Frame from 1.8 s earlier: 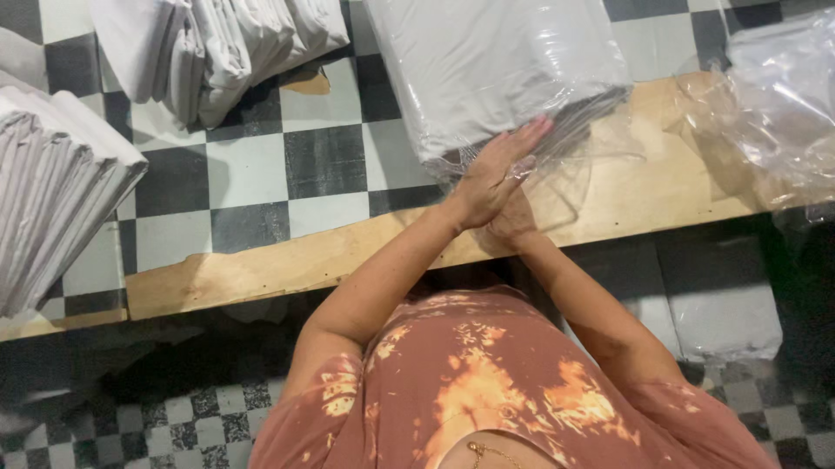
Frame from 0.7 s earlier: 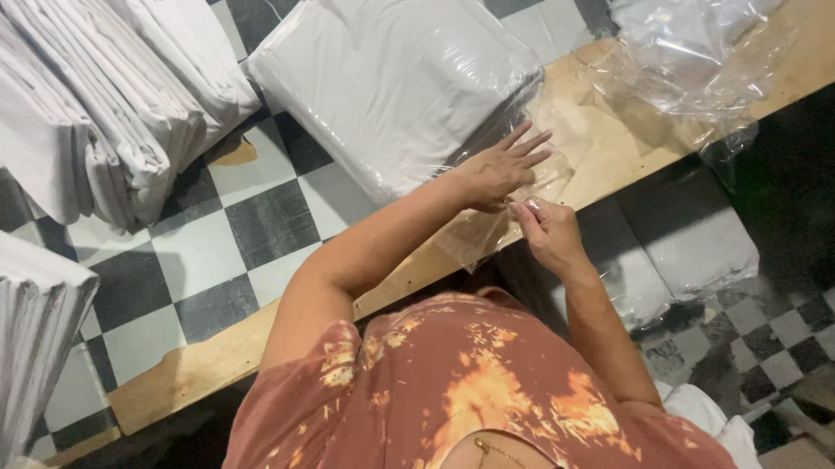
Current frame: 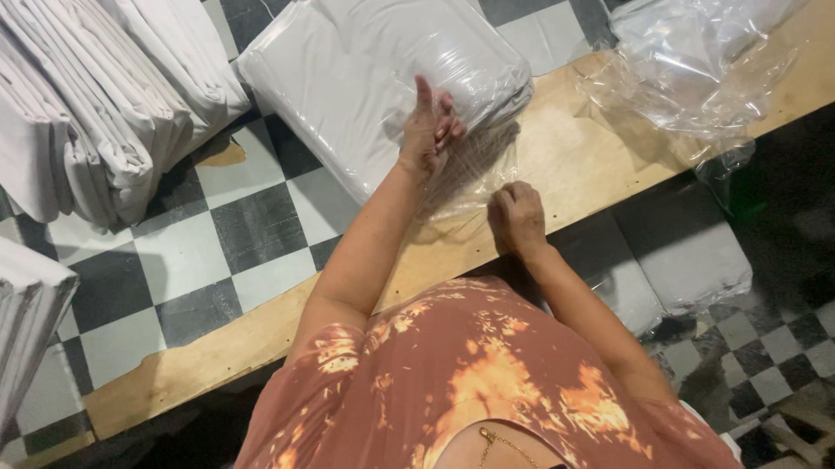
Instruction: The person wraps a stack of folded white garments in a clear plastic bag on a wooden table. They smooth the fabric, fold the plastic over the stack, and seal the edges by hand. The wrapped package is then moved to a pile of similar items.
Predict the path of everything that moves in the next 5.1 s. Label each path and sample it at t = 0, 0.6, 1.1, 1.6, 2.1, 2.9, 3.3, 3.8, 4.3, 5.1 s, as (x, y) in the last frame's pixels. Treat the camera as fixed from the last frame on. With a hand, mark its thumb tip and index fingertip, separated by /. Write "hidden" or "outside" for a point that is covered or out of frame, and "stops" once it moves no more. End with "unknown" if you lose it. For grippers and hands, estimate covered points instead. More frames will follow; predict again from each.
left hand: (420, 86)/(448, 107) (502, 171)/(497, 170) (520, 169)/(478, 173) (521, 145)/(484, 168) (526, 146)/(512, 121) (519, 139)/(507, 123) (506, 185)/(492, 173) (483, 201)/(475, 196) (490, 197)/(499, 176) (494, 180)/(499, 174)
right hand: (489, 209)/(494, 193) (491, 178)/(491, 178) (527, 143)/(525, 140) (481, 174)/(475, 171) (499, 158)/(503, 152) (495, 149)/(501, 141) (506, 177)/(512, 173) (507, 144)/(505, 140) (508, 201)/(513, 210) (501, 176)/(501, 171)

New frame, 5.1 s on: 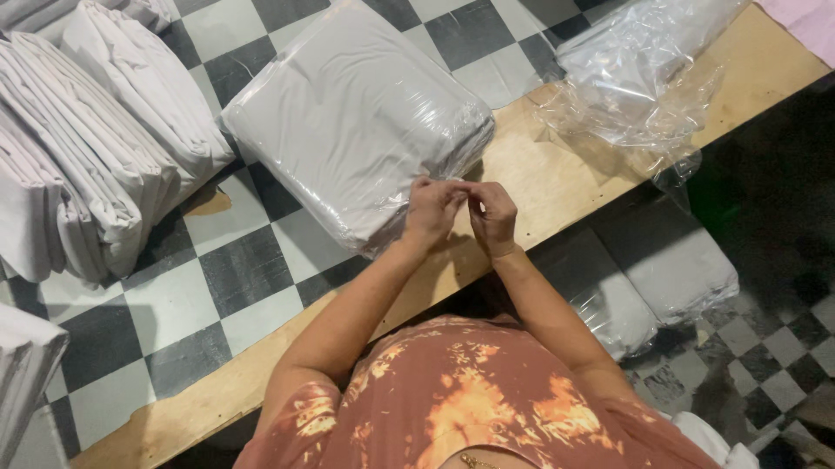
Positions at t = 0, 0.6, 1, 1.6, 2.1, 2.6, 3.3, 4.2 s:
white garments wrapped in clear plastic bag: (359, 125) (358, 131) (357, 134) (352, 126) (368, 134) (425, 211) (598, 314) (608, 245)
left hand: (466, 197)/(470, 190) (469, 215)/(468, 179) (459, 191)/(458, 182) (422, 174)/(415, 176) (284, 178)/(306, 186) (335, 238)/(336, 236) (538, 299)/(514, 265) (584, 270)/(564, 278)
right hand: (471, 192)/(470, 188) (463, 197)/(457, 189) (469, 200)/(460, 185) (472, 202)/(465, 199) (452, 38)/(450, 67) (519, 165)/(501, 184) (678, 347)/(645, 333) (650, 219)/(655, 224)

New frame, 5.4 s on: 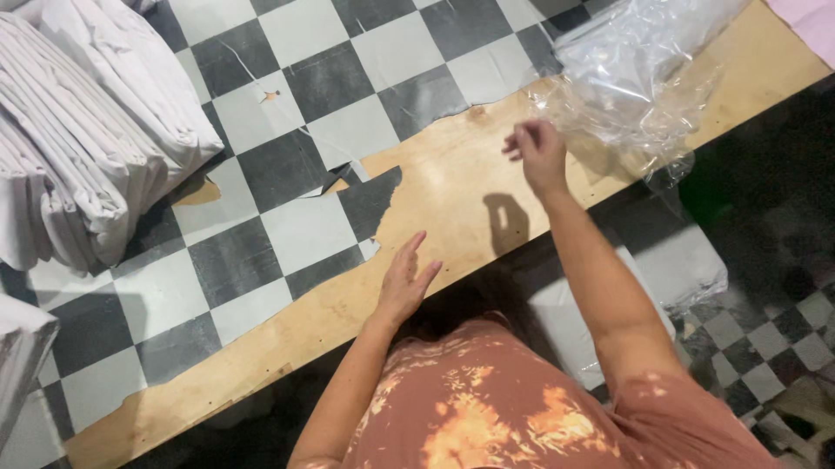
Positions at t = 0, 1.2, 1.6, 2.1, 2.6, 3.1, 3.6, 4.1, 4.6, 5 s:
stack of folded white garments: hidden outside outside outside (354, 146) (362, 153) (355, 153) (406, 110) (400, 108) (410, 104)
left hand: (438, 266)/(420, 236) (433, 236)/(421, 207) (434, 234)/(419, 204) (423, 225)/(415, 212) (261, 279)/(276, 271) (295, 231)/(312, 224) (292, 249)/(308, 230) (355, 224)/(320, 190) (349, 187)/(323, 171) (357, 186)/(354, 210)
right hand: (519, 129)/(519, 128) outside/(582, 3) outside/(553, 4) (407, 108)/(411, 94) (404, 303)/(412, 319) (433, 94)/(447, 105) (445, 108)/(445, 119) (510, 96)/(508, 88) (496, 87)/(495, 76) (508, 74)/(527, 65)

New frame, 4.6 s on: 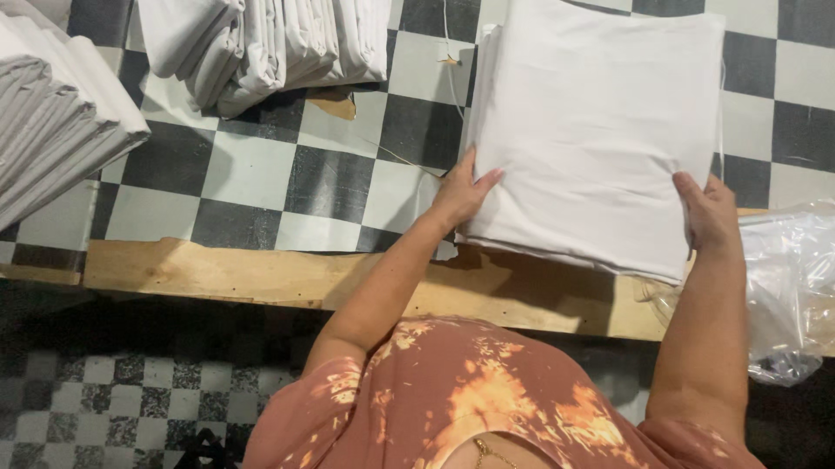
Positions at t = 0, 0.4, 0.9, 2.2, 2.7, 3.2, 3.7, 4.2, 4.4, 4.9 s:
stack of folded white garments: (594, 137) (600, 138) (593, 149) (610, 140) (602, 145) (597, 126) (607, 132) (627, 129) (611, 124) (587, 138)
left hand: (504, 172)/(483, 143) (509, 175)/(481, 192) (498, 210)/(465, 205) (542, 175)/(521, 204) (518, 177)/(497, 150) (508, 154)/(486, 142) (495, 195)/(481, 212) (543, 178)/(510, 184) (528, 177)/(483, 185) (491, 155)/(482, 144)
right hand: (681, 174)/(680, 165) (693, 170)/(711, 173) (672, 216)/(714, 212) (651, 270)/(630, 242) (719, 195)/(700, 197) (694, 165)/(680, 164) (707, 175)/(694, 184) (638, 264)/(614, 262) (680, 233)/(648, 213) (702, 150)/(669, 146)

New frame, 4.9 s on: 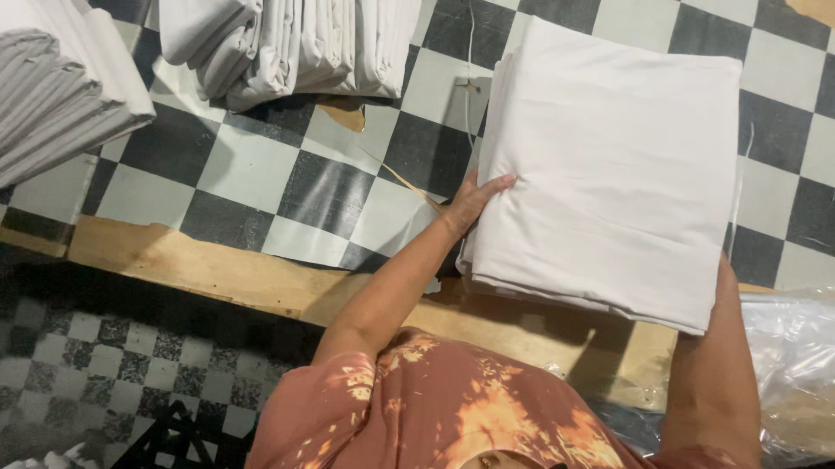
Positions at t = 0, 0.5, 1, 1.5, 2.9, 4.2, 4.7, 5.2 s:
stack of folded white garments: (605, 176) (619, 176) (612, 200) (603, 197) (610, 177) (630, 186) (604, 193) (623, 192)
left hand: (511, 180)/(501, 167) (530, 180)/(516, 156) (508, 199)/(491, 182) (498, 202)/(492, 185) (489, 299)/(499, 245) (558, 224)/(555, 196) (506, 273)/(491, 226) (506, 266)/(493, 234)
right hand: (715, 203)/(681, 195) (715, 199)/(680, 190) (712, 216)/(675, 207) (719, 228)/(678, 222) (490, 248)/(533, 206) (739, 271)/(730, 247) (673, 307)/(682, 294) (655, 272)/(733, 278)

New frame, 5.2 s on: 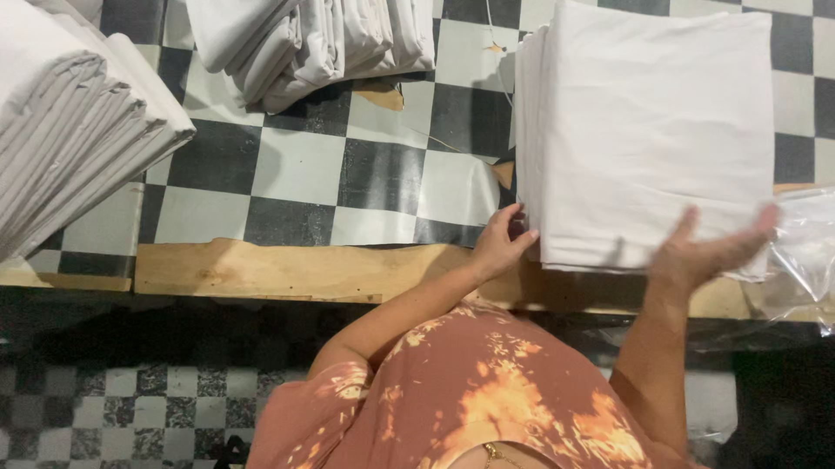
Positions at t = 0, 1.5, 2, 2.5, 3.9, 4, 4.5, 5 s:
stack of folded white garments: (650, 141) (638, 159) (619, 184) (641, 191) (599, 234) (573, 247) (613, 230) (613, 230)
left hand: (536, 232)/(518, 202) (538, 183)/(518, 167) (502, 165)/(499, 186) (514, 160)/(500, 192) (473, 207)/(498, 203) (456, 221)/(483, 207) (543, 218)/(520, 163) (525, 211)/(503, 155)
right hand: (688, 218)/(770, 213) (711, 200)/(748, 191) (711, 178)/(680, 187) (690, 177)/(664, 184) (703, 237)/(688, 237) (696, 241)/(684, 240) (600, 213)/(646, 169) (613, 260)/(657, 232)

